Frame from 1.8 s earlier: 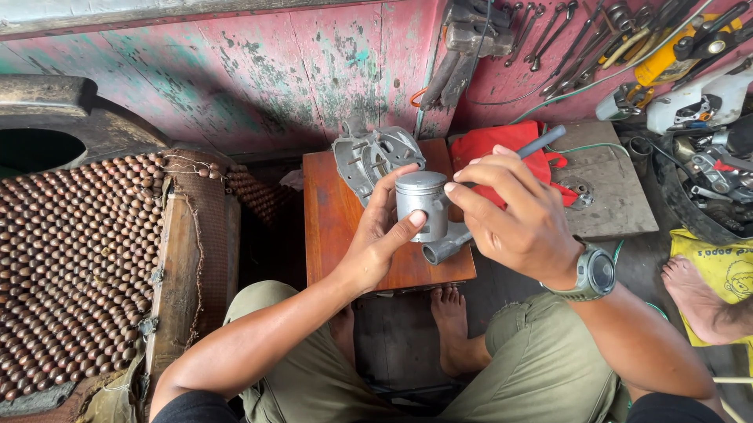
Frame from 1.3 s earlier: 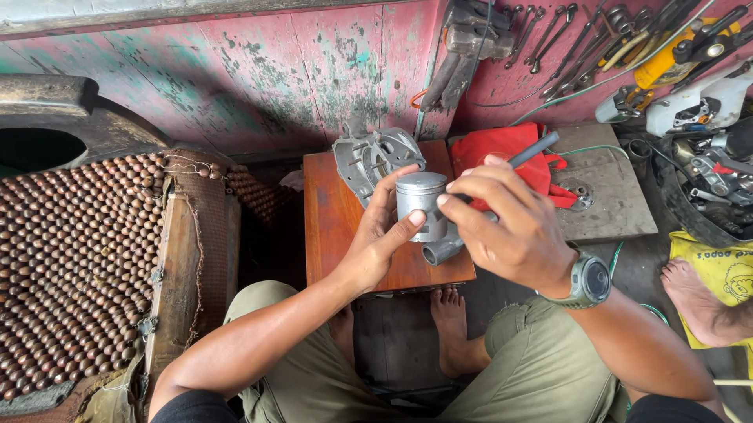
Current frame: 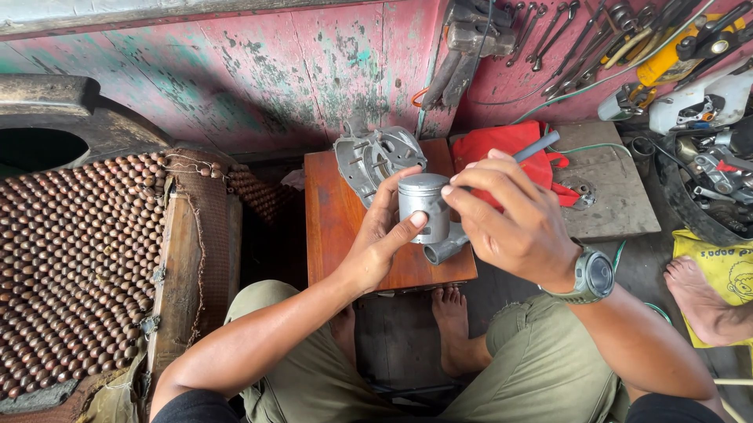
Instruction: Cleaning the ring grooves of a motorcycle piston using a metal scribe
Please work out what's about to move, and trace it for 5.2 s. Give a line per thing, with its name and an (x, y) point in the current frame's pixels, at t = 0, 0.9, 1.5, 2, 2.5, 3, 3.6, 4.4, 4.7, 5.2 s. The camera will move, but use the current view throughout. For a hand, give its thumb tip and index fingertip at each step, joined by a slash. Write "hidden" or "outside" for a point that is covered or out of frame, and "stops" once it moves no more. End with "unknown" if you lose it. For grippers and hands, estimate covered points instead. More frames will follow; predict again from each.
flat gray metal scribe: (522, 155) (523, 153) (522, 151) (521, 151) (517, 154) (517, 149) (509, 153) stops
left hand: (421, 215)/(417, 167) (418, 212)/(415, 165) (416, 214)/(416, 167) (415, 215)/(416, 162) (413, 220)/(420, 162) (407, 220)/(418, 162) (400, 223)/(419, 164) stops

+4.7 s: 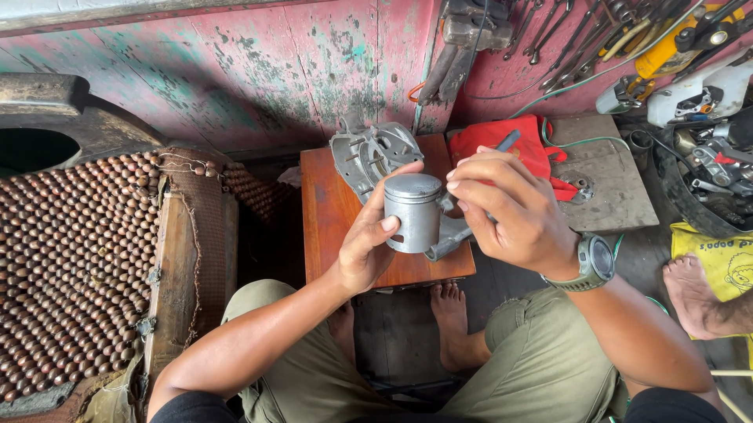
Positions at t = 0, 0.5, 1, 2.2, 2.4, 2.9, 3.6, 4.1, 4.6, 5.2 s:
left hand: (393, 224)/(417, 159) (391, 223)/(417, 160) (387, 224)/(415, 159) (389, 221)/(421, 166) (409, 231)/(419, 169) (411, 228)/(408, 176) (411, 226)/(411, 187) (416, 225)/(422, 191) (416, 226)/(430, 188) (408, 227)/(430, 180)

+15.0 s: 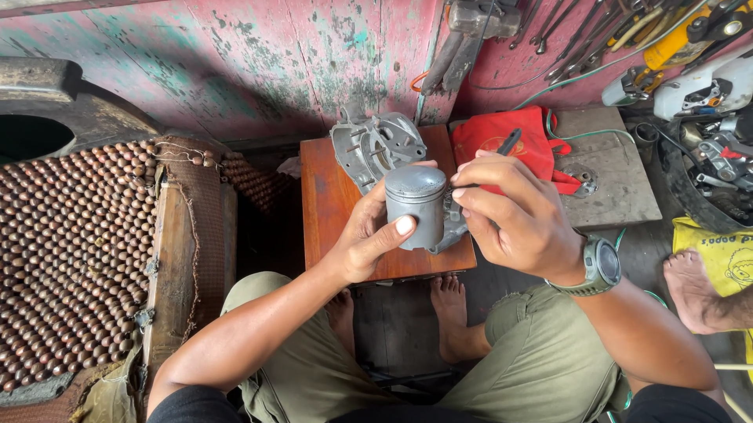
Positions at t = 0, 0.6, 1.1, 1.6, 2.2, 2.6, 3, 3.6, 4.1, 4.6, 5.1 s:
left hand: (405, 223)/(424, 162) (413, 222)/(426, 165) (412, 221)/(425, 166) (415, 221)/(426, 166) (416, 221)/(425, 164) (418, 216)/(423, 161) (415, 216)/(417, 161) (414, 218)/(410, 165) (402, 215)/(416, 164) (392, 216)/(418, 154) (405, 218)/(418, 152)
right hand: (464, 198)/(455, 196) (466, 195)/(456, 191) (463, 192)/(455, 189) (464, 191)/(456, 188) (466, 184)/(457, 181) (463, 191)/(452, 189) (464, 193)/(453, 189) (463, 183)/(452, 182) (459, 197)/(448, 196) (467, 183)/(456, 179) (474, 192)/(460, 187)

